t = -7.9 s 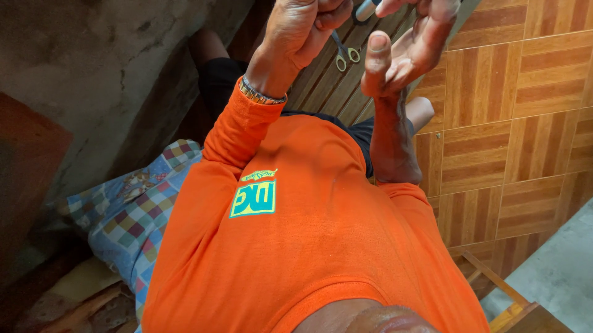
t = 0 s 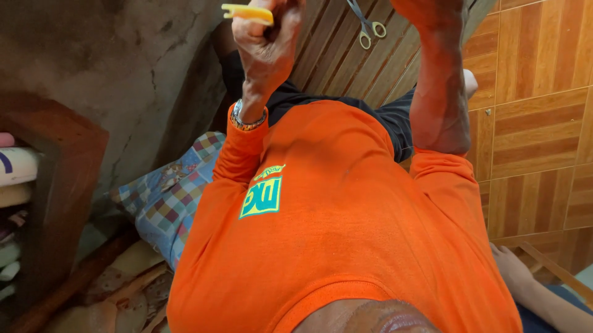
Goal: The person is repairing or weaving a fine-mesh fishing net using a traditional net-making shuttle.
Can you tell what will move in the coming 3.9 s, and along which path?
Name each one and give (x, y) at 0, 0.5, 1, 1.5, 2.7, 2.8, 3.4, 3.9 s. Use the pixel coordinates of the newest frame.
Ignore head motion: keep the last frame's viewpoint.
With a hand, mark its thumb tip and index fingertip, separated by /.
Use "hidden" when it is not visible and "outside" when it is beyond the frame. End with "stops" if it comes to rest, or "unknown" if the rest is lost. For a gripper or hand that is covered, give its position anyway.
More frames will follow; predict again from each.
yellow netting shuttle: (248, 13) (273, 29) (313, 1) (362, 15) outside outside outside outside
left hand: (296, 1)/(286, 33) (312, 7)/outside (325, 7)/(317, 25) (307, 8)/outside (318, 6)/outside (314, 4)/outside outside outside

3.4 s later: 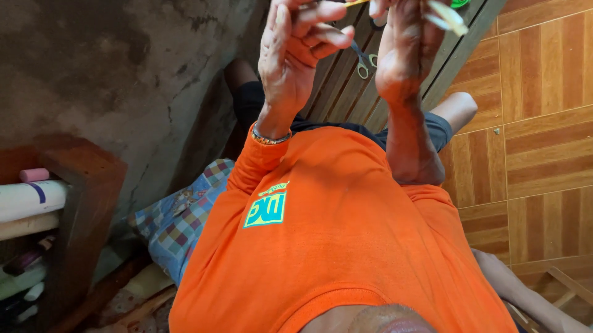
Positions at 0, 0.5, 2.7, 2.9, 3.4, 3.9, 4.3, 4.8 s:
yellow netting shuttle: (422, 9) (330, 14) (379, 40) (388, 14) outside (402, 22) (414, 36) (412, 27)
fine-mesh fishing net: hidden hidden hidden hidden (292, 15) outside (374, 6) (355, 1)
right hand: (408, 3)/(393, 3) outside/(322, 6) (349, 59)/(347, 57) (372, 15)/(365, 9) outside (393, 10)/(373, 28) (399, 33)/(382, 50) (400, 20)/(388, 42)

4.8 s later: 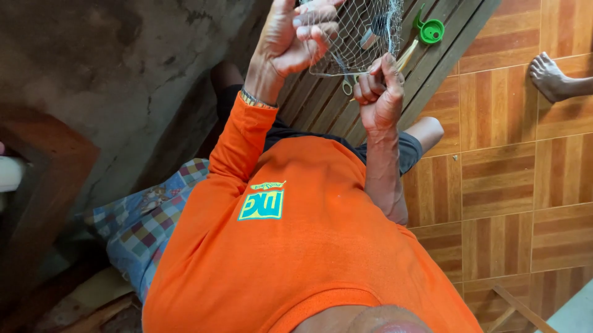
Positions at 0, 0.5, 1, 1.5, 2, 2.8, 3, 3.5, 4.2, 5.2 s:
yellow netting shuttle: (398, 65) (403, 65) (399, 66) (396, 64) (378, 108) (287, 122) (293, 120) (389, 87) (442, 16) outside
fine-mesh fishing net: (352, 35) (353, 33) (357, 40) (335, 31) (296, 30) (303, 23) (305, 24) (309, 10) (308, 7) (300, 6)
left hand: outside/(314, 3) outside (305, 2)/(322, 11) (262, 6)/outside (245, 32)/(295, 32) (287, 51)/(309, 38) (327, 44)/(308, 34) (299, 10)/(298, 32) (295, 5)/(297, 25) (299, 11)/outside
right hand: (389, 58)/(376, 75) (394, 60)/(379, 78) (392, 60)/(378, 78) (389, 61)/(375, 51) (346, 110)/(339, 122) (282, 114)/(293, 121) (285, 111)/(295, 117) (375, 101)/(367, 83) (493, 77)/(444, 48) (405, 8)/outside

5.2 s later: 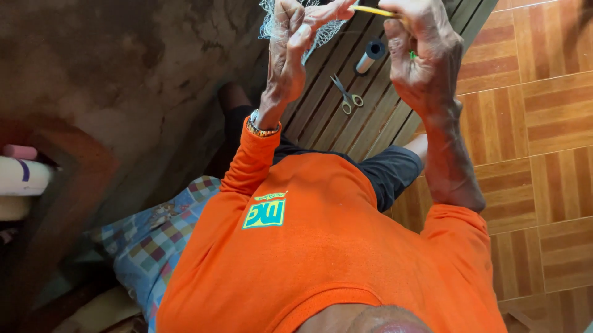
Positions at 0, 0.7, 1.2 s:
yellow netting shuttle: (378, 11) (307, 154) (299, 192)
fine-mesh fishing net: (306, 23) (314, 24) (327, 3)
left hand: (306, 27)/(336, 4) (337, 51)/(346, 8) (335, 9)/outside
right hand: (397, 19)/(391, 7) (312, 152)/(303, 159) (303, 188)/(296, 200)

